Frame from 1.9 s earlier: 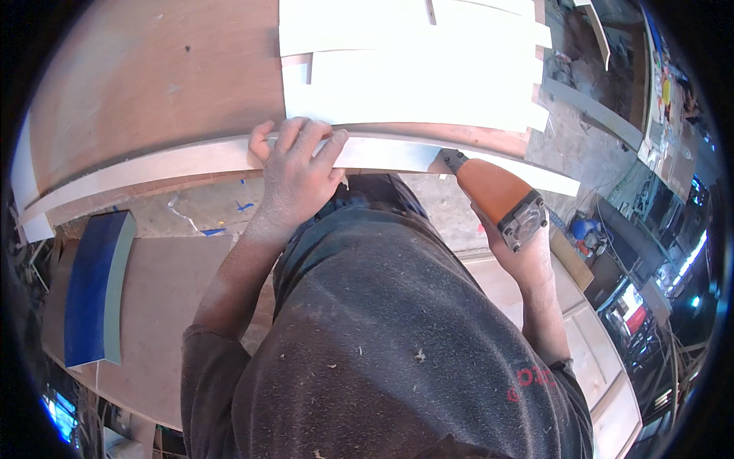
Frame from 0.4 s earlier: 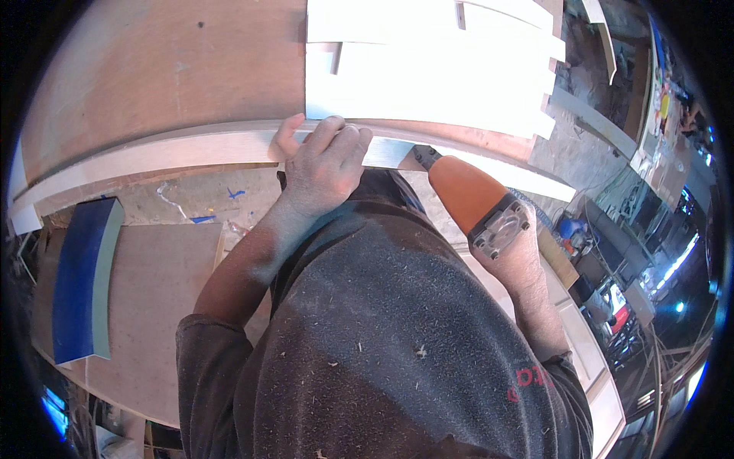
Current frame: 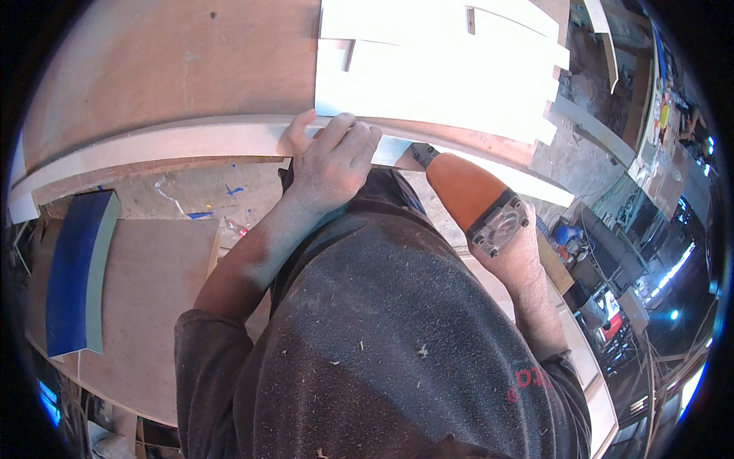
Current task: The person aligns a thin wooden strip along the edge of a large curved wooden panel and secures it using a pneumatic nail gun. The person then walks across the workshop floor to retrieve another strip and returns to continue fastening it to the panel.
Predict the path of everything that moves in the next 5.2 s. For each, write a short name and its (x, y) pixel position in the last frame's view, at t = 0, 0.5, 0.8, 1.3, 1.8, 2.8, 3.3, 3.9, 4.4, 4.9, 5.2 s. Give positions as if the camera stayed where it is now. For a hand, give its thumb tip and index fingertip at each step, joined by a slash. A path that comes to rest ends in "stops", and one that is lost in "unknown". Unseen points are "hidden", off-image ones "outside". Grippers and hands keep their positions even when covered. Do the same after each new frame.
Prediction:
orange pneumatic nail gun: (470, 195) (470, 185) (466, 184) (477, 198) (444, 199) (437, 199) (430, 194) (437, 195) (436, 199) (378, 192) (383, 191)
long thin pale wooden strip: (333, 143) (331, 139) (319, 136) (312, 142) (313, 144) (310, 144) (313, 141) (301, 142) (298, 145) (289, 142) (288, 142)
left hand: (358, 156)/(372, 134) (329, 141)/(345, 114) (284, 143)/(287, 122) (285, 147)/(292, 125) (291, 150)/(297, 126) (293, 147)/(301, 128) (294, 150)/(301, 126) (244, 146)/(246, 119) (244, 142)/(247, 127) stops
right hand: (463, 237)/(470, 198) (459, 218)/(470, 191) (469, 217)/(470, 194) (460, 216)/(465, 200) (427, 230)/(437, 197) (423, 231)/(431, 193) (427, 231)/(431, 200) (414, 229)/(427, 194) (419, 222)/(414, 202) (361, 230)/(370, 175) (366, 231)/(375, 178)

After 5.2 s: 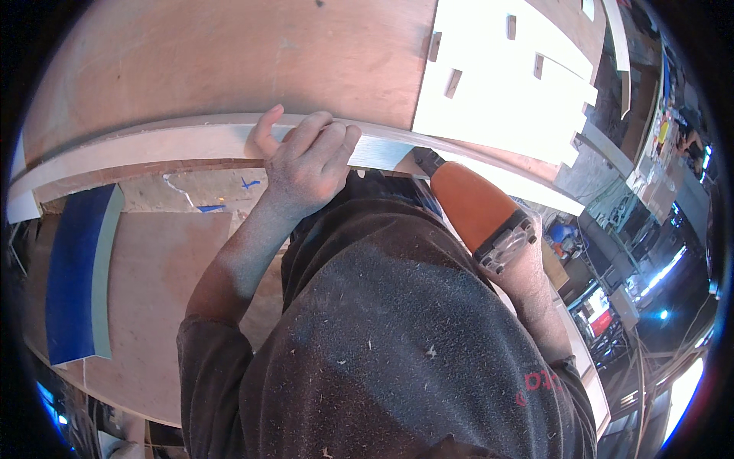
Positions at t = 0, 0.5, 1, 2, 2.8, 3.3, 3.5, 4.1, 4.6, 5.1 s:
orange pneumatic nail gun: (476, 209) (478, 205) (474, 201) (435, 197) (517, 203) (521, 215) (521, 220) (500, 219) stops
long thin pale wooden strip: (392, 155) (392, 152) (389, 150) (364, 146) (395, 146) (399, 153) (397, 157) (398, 156) (405, 154) (403, 152)
left hand: (339, 150)/(351, 132) (336, 148)/(352, 129) (347, 142)/(354, 131) (197, 151)/(197, 109) (319, 140)/(334, 117) (316, 142)/(330, 123) (315, 143)/(329, 126) (328, 144)/(341, 115) (396, 150)/(412, 138) (390, 151)/(418, 137)
right hand: (460, 241)/(469, 197) (465, 239)/(473, 198) (460, 238)/(471, 198) (436, 226)/(449, 200) (505, 222)/(511, 212) (506, 233)/(513, 219) (503, 233)/(511, 219) (484, 242)/(494, 212) (493, 233)/(496, 216) (491, 238)/(501, 209)

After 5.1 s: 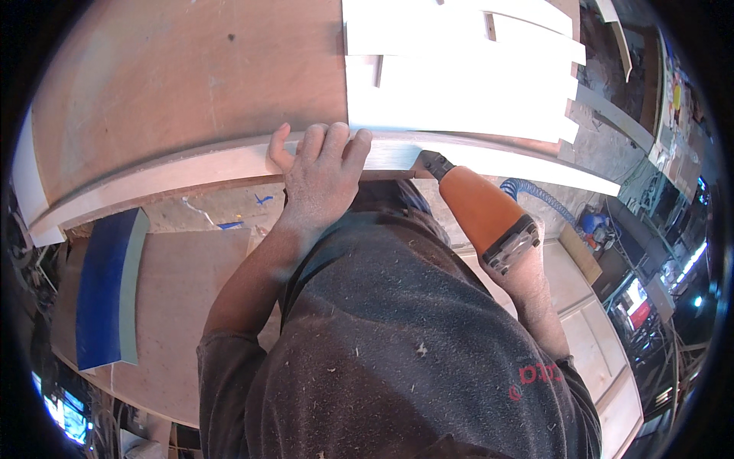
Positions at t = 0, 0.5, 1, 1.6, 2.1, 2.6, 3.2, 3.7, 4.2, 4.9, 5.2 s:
orange pneumatic nail gun: (482, 211) (486, 207) (488, 204) (494, 194) (500, 193) (500, 192) (500, 202) (451, 203) (445, 199) (449, 190) (441, 189)
long thin pale wooden strip: (349, 155) (349, 157) (347, 156) (345, 151) (346, 153) (346, 154) (343, 158) (342, 155) (341, 155) (333, 154) (332, 154)
left hand: (338, 156)/(361, 136) (347, 151)/(357, 138) (351, 149)/(360, 142) (359, 148)/(363, 140) (346, 148)/(362, 138) (345, 148)/(361, 137) (294, 161)/(294, 142) (294, 155)/(298, 143) (300, 158)/(298, 141) stops
right hand: (466, 237)/(475, 202) (467, 234)/(475, 192) (469, 232)/(478, 205) (482, 216)/(477, 197) (487, 216)/(482, 197) (488, 223)/(495, 198) (484, 223)/(484, 203) (437, 242)/(443, 192) (431, 235)/(434, 183) (431, 234)/(441, 194) (427, 233)/(435, 193)

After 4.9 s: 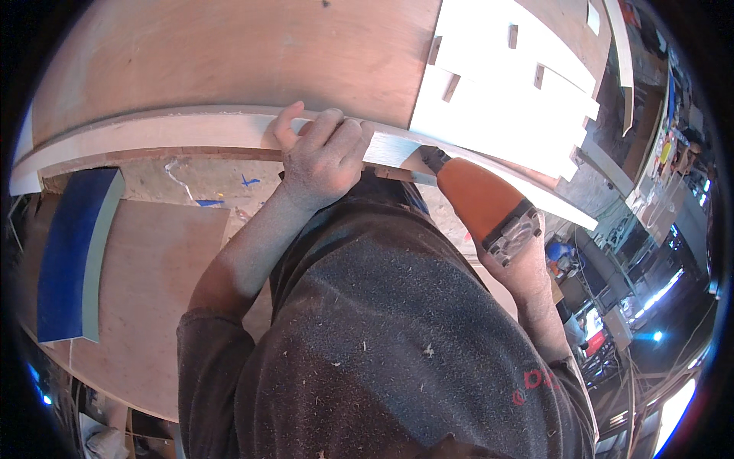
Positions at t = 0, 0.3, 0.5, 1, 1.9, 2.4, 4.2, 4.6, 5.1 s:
orange pneumatic nail gun: (484, 203) (479, 202) (479, 202) (480, 201) (465, 205) (443, 192) (415, 197) (400, 188) (394, 185)
long thin pale wooden strip: (391, 149) (390, 149) (389, 150) (389, 149) (382, 151) (379, 144) (361, 151) (355, 145) (347, 142)
left hand: (355, 141)/(362, 127) (355, 140)/(362, 128) (354, 139)/(362, 127) (346, 135)/(355, 121) (276, 138)/(283, 118) (278, 129)/(286, 119) (212, 132)/(215, 115) (215, 127)/(217, 111) (213, 125)/(218, 114)
right hand: (463, 238)/(476, 206) (460, 237)/(473, 204) (459, 237)/(472, 202) (462, 238)/(475, 201) (442, 239)/(452, 205) (415, 232)/(435, 195) (389, 243)/(409, 196) (385, 238)/(400, 190) (375, 235)/(388, 186)

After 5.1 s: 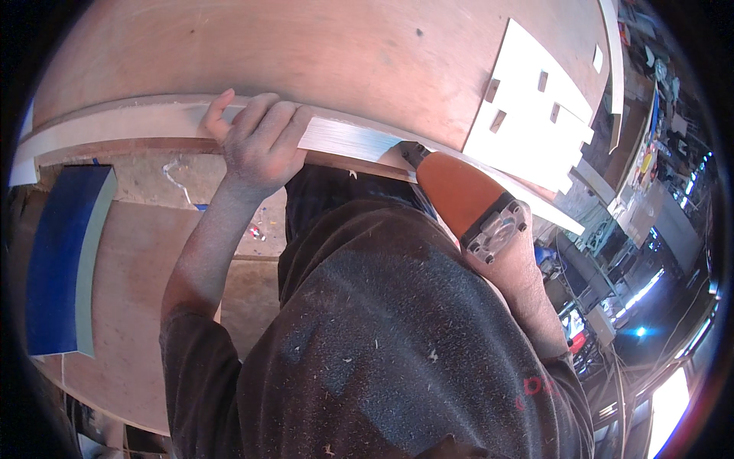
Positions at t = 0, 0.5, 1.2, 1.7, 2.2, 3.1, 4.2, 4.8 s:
orange pneumatic nail gun: (464, 200) (453, 198) (454, 205) (455, 192) (463, 194) (469, 228) (444, 213) (446, 210)
long thin pale wooden strip: (434, 162) (438, 162) (416, 152) (404, 140) (412, 149) (436, 167) stops
left hand: (290, 124)/(303, 115) (291, 126)/(302, 114) (329, 135)/(345, 113) (318, 124)/(334, 102) (267, 125)/(278, 98) (280, 145)/(293, 115) (291, 142)/(298, 118) (297, 141)/(303, 118)
right hand: (451, 240)/(455, 200) (436, 229)/(443, 197) (460, 228)/(465, 212) (451, 223)/(458, 209) (457, 215)/(462, 206) (456, 243)/(463, 232) (425, 239)/(438, 213) (423, 241)/(442, 211)

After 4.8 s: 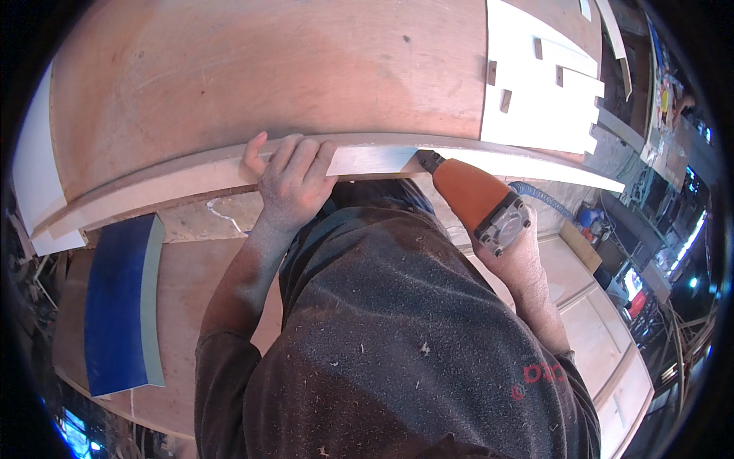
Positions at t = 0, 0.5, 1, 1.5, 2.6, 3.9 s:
orange pneumatic nail gun: (476, 200) (467, 196) (470, 192) (463, 188) (414, 195) (481, 197)
long thin pale wooden strip: (458, 160) (452, 159) (447, 161) (430, 165) (408, 162) (443, 128)
left hand: (329, 166)/(329, 146) (333, 164)/(332, 146) (307, 168)/(311, 139) (249, 171)/(242, 152) (260, 164)/(249, 153) (242, 145)/(235, 118)
right hand: (460, 233)/(473, 201) (451, 231)/(461, 195) (457, 231)/(466, 195) (448, 220)/(454, 189) (400, 229)/(410, 192) (457, 212)/(469, 185)

